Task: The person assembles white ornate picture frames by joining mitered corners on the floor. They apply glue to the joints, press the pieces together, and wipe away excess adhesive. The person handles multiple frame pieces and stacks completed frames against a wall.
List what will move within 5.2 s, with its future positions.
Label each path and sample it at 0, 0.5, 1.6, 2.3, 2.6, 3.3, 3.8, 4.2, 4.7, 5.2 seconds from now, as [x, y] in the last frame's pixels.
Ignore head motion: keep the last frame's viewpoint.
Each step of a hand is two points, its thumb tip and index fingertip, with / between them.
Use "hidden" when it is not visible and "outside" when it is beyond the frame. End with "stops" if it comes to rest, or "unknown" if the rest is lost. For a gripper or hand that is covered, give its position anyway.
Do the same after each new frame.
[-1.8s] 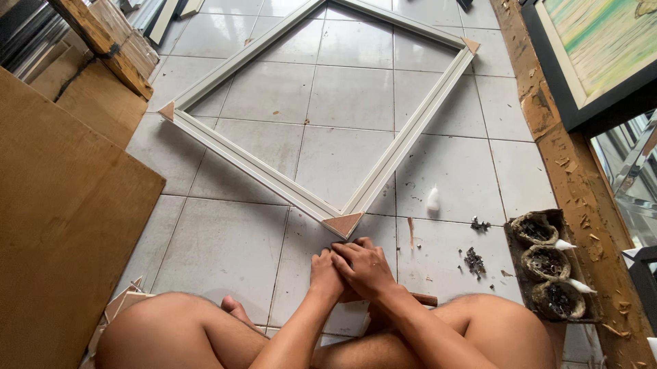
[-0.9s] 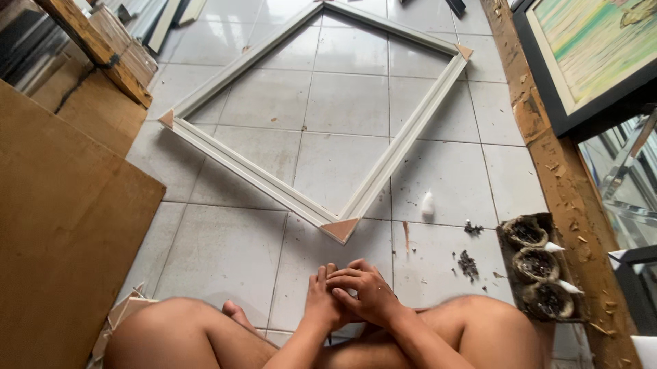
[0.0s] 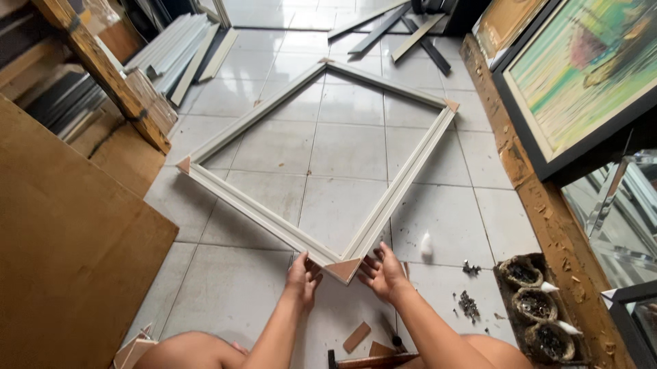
large white ornate picture frame: [320, 164] [318, 155] [357, 114] outside outside outside outside outside hidden hidden
left hand: [305, 254]/[308, 257] [332, 225]/[334, 230] [285, 179]/[282, 179] outside outside outside outside outside outside outside
right hand: [381, 242]/[372, 245] [386, 204]/[391, 212] [461, 155]/[459, 154] outside outside outside outside unknown

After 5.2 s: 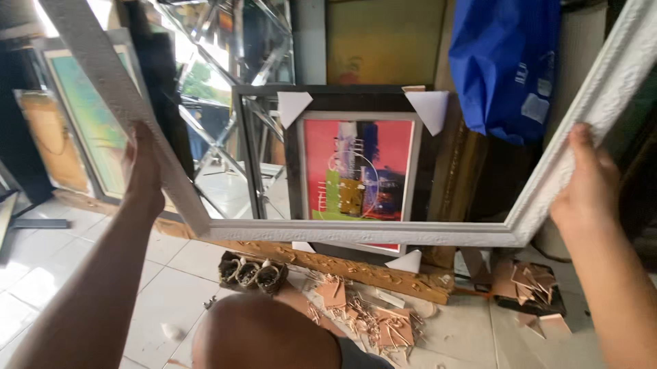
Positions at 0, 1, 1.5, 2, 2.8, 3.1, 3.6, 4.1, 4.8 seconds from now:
large white ornate picture frame: [354, 97] outside hidden hidden hidden hidden hidden hidden hidden
right hand: [579, 129]/[573, 129] [246, 117]/[248, 125] unknown

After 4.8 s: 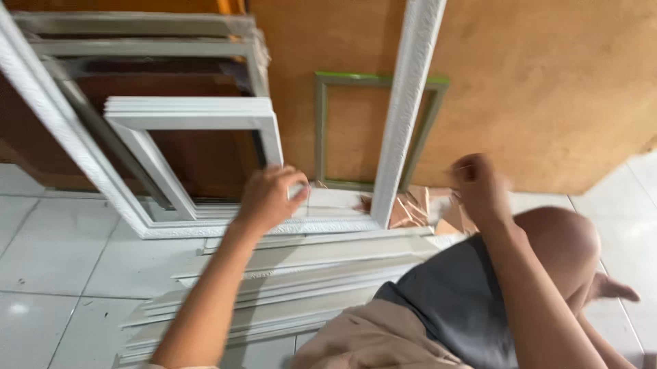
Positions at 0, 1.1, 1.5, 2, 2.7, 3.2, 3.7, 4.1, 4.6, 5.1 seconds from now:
large white ornate picture frame: [241, 87] [241, 87] [241, 87] [246, 77] [189, 94] stops
left hand: [305, 188]/[304, 185] [350, 261]/[337, 240] [362, 251]/[336, 234] [325, 236]/[311, 214] [311, 183]/[299, 161] [227, 24]/outside outside outside [120, 62]/outside [139, 180]/[98, 147]
right hand: [464, 166]/[465, 163] [400, 221]/[400, 215] [386, 240]/[386, 226] [382, 184]/[393, 148] [405, 143]/[432, 109] [474, 12]/outside outside outside outside [417, 78]/[452, 25]

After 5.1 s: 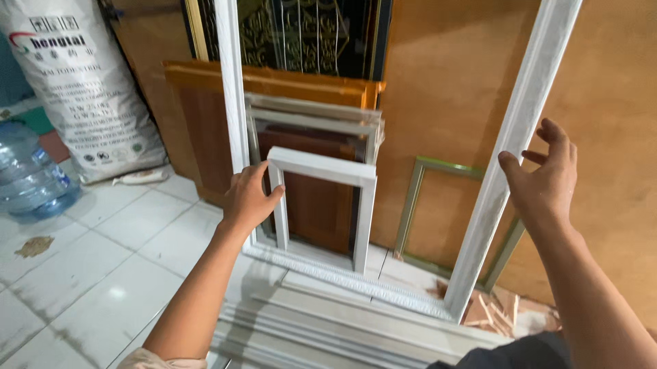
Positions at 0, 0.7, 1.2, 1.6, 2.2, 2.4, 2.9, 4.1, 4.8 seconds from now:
white molding strip: hidden hidden hidden hidden hidden hidden [406, 313] [398, 321] [549, 295]
white molding strip: hidden hidden hidden hidden hidden hidden [367, 321] [380, 322] [443, 315]
left hand: [282, 187]/[268, 162] [374, 200]/[366, 170] outside outside outside outside [367, 289]/[366, 285] [372, 330]/[380, 302] [474, 302]/[465, 276]
right hand: [507, 156]/[544, 122] [630, 202]/outside unknown

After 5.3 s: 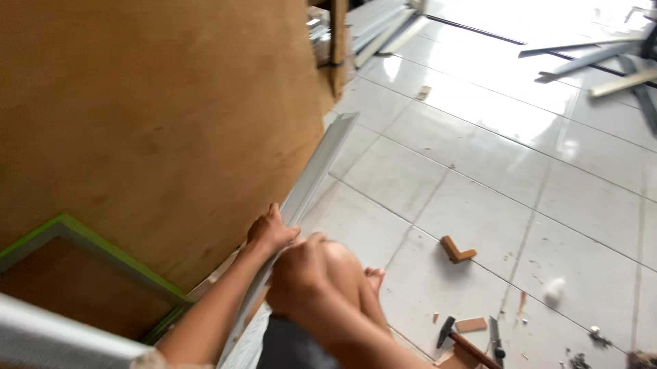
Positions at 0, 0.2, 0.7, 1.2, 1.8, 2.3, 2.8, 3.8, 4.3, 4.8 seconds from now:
white molding strip: [257, 302] [274, 278] [306, 234] [327, 205] stops
white molding strip: [300, 200] [334, 197] [364, 201] [358, 201] stops
left hand: [299, 227]/[279, 214] [334, 209]/[319, 198] [371, 201]/[350, 194] [264, 304]/[276, 294] outside outside outside outside outside [188, 342]/[210, 329]

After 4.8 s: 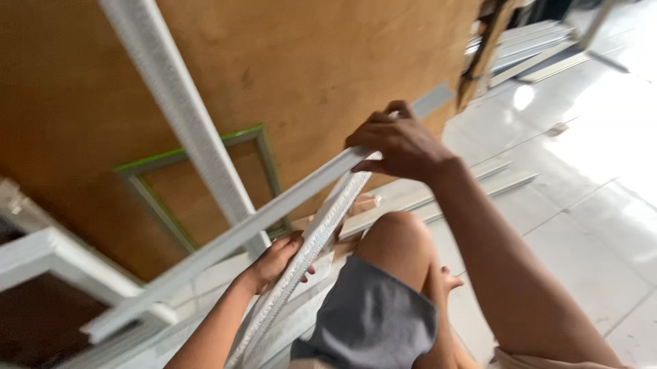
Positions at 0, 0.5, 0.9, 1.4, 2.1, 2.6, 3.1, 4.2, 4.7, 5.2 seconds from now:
short white ornate molding strip: [272, 212] [580, 136] [580, 273] [551, 262] [513, 192] [488, 163] [450, 147] [200, 365] [211, 353] [211, 353]
long white ornate molding strip: [303, 261] [441, 205] [501, 260] [493, 265] [436, 204] [420, 185] [386, 193] stops
left hand: [304, 239]/[316, 240] [465, 165]/[475, 178] [532, 241]/[517, 242] [525, 247]/[500, 248] [506, 188]/[489, 180] [411, 194]/[411, 177] [426, 148]/[426, 181] outside outside/[254, 366] outside
right hand: [352, 177]/[349, 149] [559, 246]/[560, 262] [555, 299]/[518, 305] [471, 327]/[472, 325] [479, 200]/[469, 205] [451, 184]/[450, 190] [400, 163]/[419, 173] [293, 257]/[312, 255] [340, 234]/[348, 230] [263, 270]/[267, 265]

